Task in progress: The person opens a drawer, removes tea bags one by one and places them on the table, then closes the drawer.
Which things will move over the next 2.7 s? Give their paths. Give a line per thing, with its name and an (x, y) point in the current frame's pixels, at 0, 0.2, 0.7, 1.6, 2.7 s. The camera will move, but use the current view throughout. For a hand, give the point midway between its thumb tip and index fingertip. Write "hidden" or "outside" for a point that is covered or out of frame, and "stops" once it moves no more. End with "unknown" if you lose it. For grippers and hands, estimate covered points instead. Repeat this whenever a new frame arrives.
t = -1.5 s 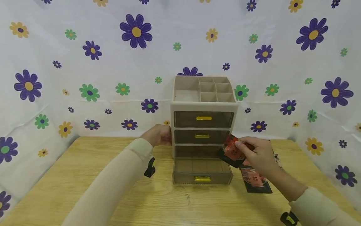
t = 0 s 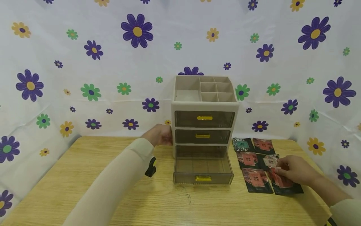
right hand: (264, 168) (263, 166) (251, 160) (206, 172) unknown

